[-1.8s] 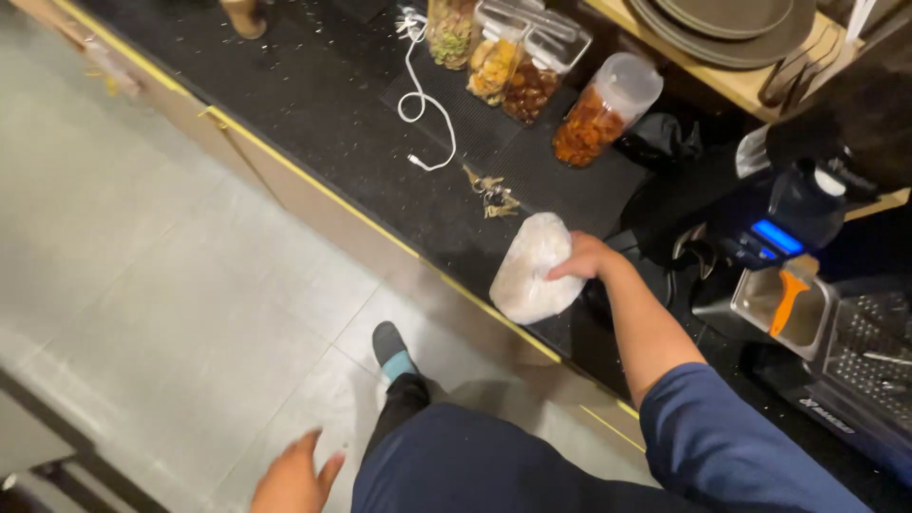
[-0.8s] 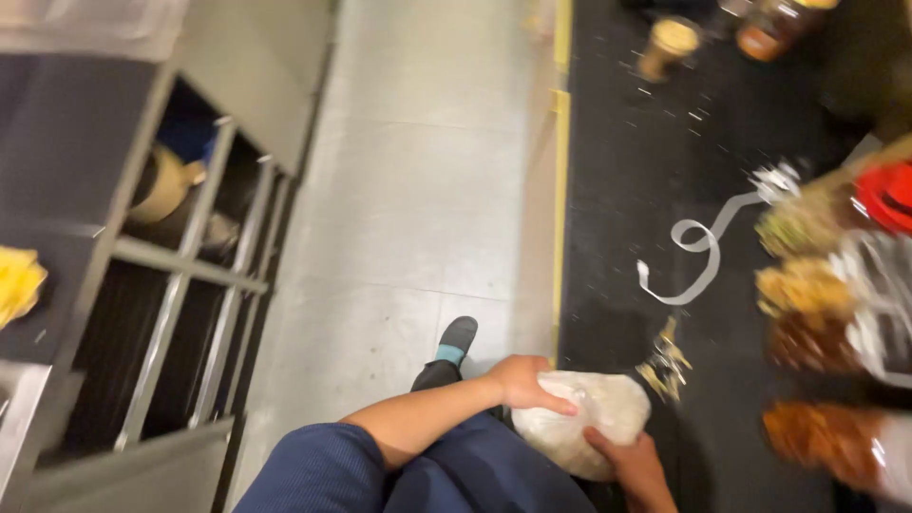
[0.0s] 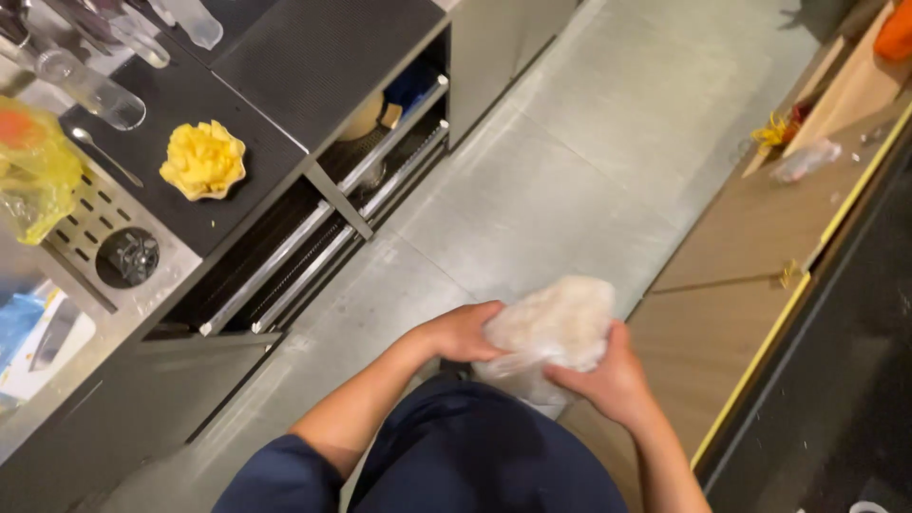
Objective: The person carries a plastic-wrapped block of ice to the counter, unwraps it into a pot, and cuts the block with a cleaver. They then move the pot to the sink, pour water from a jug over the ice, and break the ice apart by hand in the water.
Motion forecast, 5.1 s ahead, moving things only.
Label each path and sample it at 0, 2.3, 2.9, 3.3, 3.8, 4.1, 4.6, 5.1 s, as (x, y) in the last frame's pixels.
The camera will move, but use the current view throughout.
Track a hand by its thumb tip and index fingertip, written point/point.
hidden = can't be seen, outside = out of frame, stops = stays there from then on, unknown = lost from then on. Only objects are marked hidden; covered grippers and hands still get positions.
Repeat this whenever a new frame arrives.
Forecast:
white block of ice: (553, 328) hidden (242, 113) (257, 72) (290, 3) outside outside outside
clear plastic bag: (547, 336) hidden (239, 117) (258, 75) (291, 6) outside outside outside
metal pot with cream handles: hidden (444, 138) outside outside outside stops
right hand: (552, 369)/(601, 321) (491, 176)/(503, 164) (446, 44)/(432, 72) outside/(393, 24) outside outside outside outside

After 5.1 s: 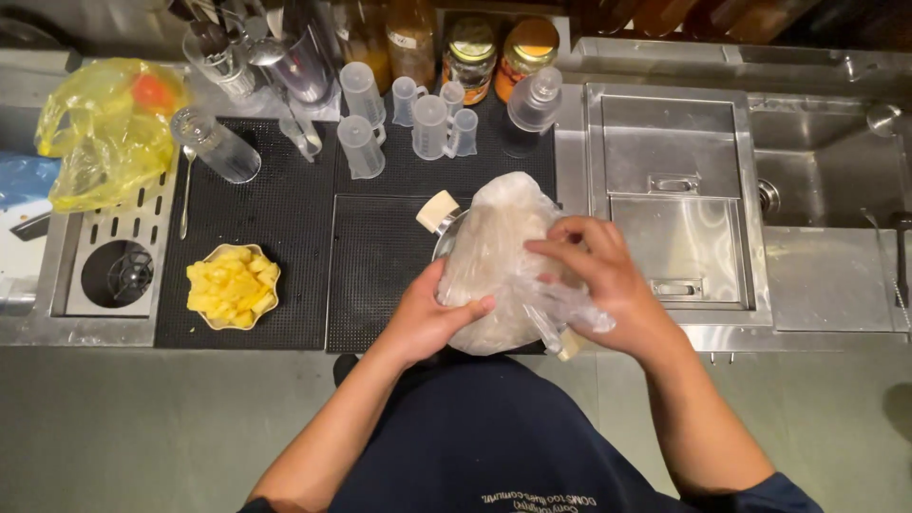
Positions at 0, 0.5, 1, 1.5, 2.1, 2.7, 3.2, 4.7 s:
white block of ice: (499, 264) (521, 279) (514, 290) (505, 291) (501, 300) (487, 268) (504, 277) (505, 285)
clear plastic bag: (513, 274) (533, 276) (526, 284) (518, 287) (526, 292) (498, 268) (533, 279) (502, 307)
left hand: (490, 302)/(470, 260) (494, 312)/(492, 270) (485, 319)/(479, 278) (480, 322)/(474, 285) (468, 328)/(467, 290) (458, 306)/(459, 271) (458, 318)/(464, 279) (484, 320)/(483, 316)
right hand: (556, 276)/(550, 249) (614, 240)/(615, 231) (584, 270)/(588, 252) (595, 235)/(592, 223) (619, 225)/(608, 205) (555, 293)/(554, 255) (664, 273)/(605, 207) (524, 336)/(511, 325)

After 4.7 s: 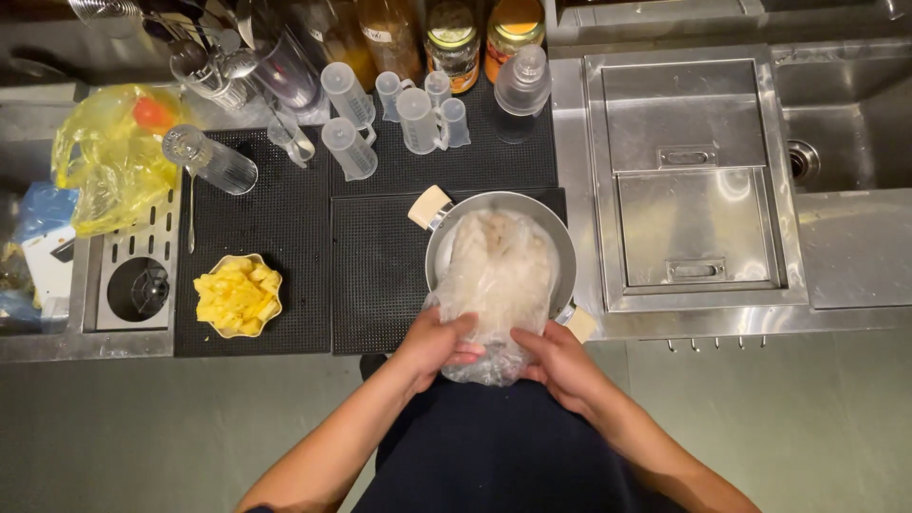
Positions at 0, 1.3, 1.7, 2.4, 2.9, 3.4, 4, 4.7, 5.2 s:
white block of ice: (499, 278) (476, 256) (474, 262) (501, 272) (496, 261) stops
clear plastic bag: (493, 302) (500, 264) (495, 250) (560, 235) (581, 254) (600, 256) (597, 276) stops
left hand: (473, 318)/(476, 313) (494, 288)/(485, 237) (505, 284)/(490, 221) (502, 267)/(484, 216) (485, 280)/(488, 251) (519, 322)/(519, 320) (515, 321)/(515, 323) (516, 323)/(514, 322) (509, 314)/(504, 310)
right hand: (515, 332)/(505, 321) (533, 306)/(523, 282) (531, 280)/(526, 261) (565, 238)/(557, 232) (588, 253)/(580, 244) (609, 258)/(602, 246) (606, 276)/(599, 265) (601, 278)/(592, 268) (600, 278)/(591, 266)

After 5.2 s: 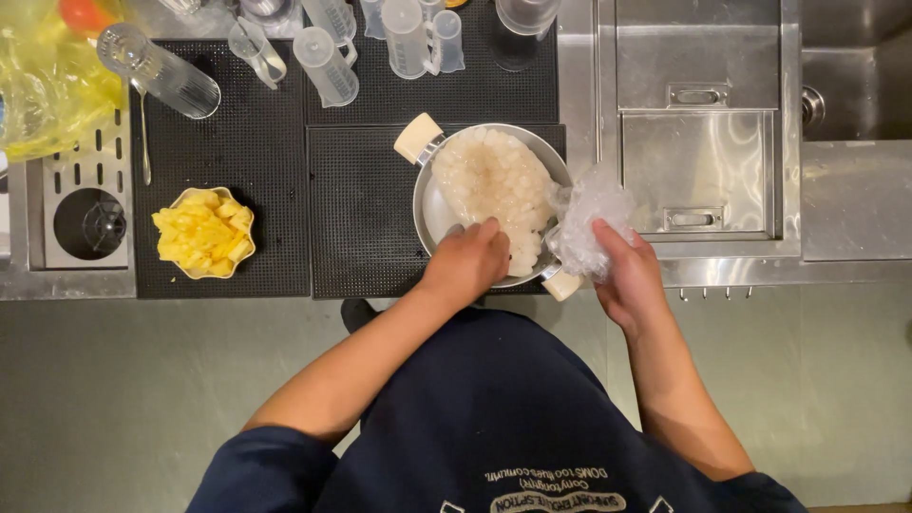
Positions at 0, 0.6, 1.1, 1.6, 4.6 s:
clear plastic bag: (589, 222) (486, 206) (464, 211) (470, 201) (25, 127)
cleaver with wooden handle: outside outside outside outside (96, 172)
left hand: (497, 256)/(492, 251) (456, 197)/(451, 182) (420, 201)/(419, 187) (419, 196)/(416, 183) unknown
right hand: (599, 223)/(590, 210) (527, 221)/(518, 213) (511, 269)/(515, 261) (509, 264)/(519, 259) (85, 161)/(88, 140)

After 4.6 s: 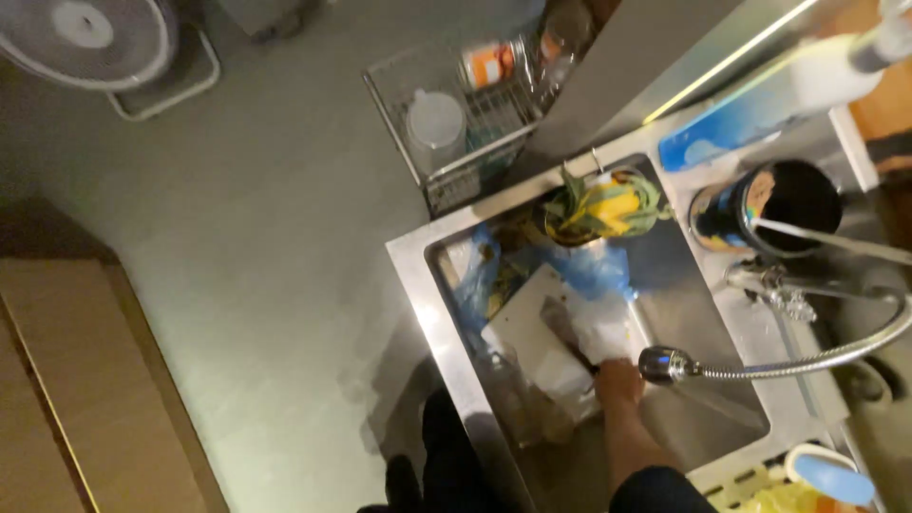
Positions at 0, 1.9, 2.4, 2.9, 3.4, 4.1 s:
cleaver with wooden handle: (569, 336) outside outside outside outside outside
right hand: (591, 351)/(602, 332) outside outside outside outside outside

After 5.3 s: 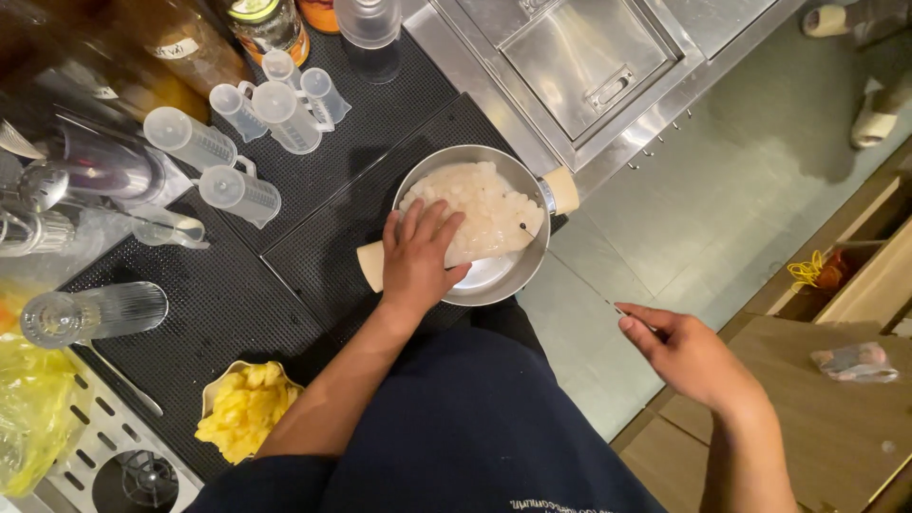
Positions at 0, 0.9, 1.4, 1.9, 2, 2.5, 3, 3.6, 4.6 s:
cleaver with wooden handle: (591, 288) (597, 272) (601, 270) (599, 264) (600, 262) (594, 265) (607, 275) (575, 311) (567, 321)
left hand: (465, 268)/(460, 215) (451, 269)/(459, 217) (448, 270)/(458, 218) (447, 271)/(458, 218) (447, 271)/(458, 218) (446, 270)/(457, 217) (447, 230)/(472, 205) (442, 224)/(475, 203) (444, 222)/(475, 201)
right hand: (623, 323)/(624, 309) (655, 289)/(643, 311) (658, 289)/(641, 310) (661, 278)/(650, 301) (662, 278)/(651, 296) (652, 278)/(653, 303) (655, 330)/(651, 296) (636, 350)/(622, 323) (618, 369)/(610, 339)

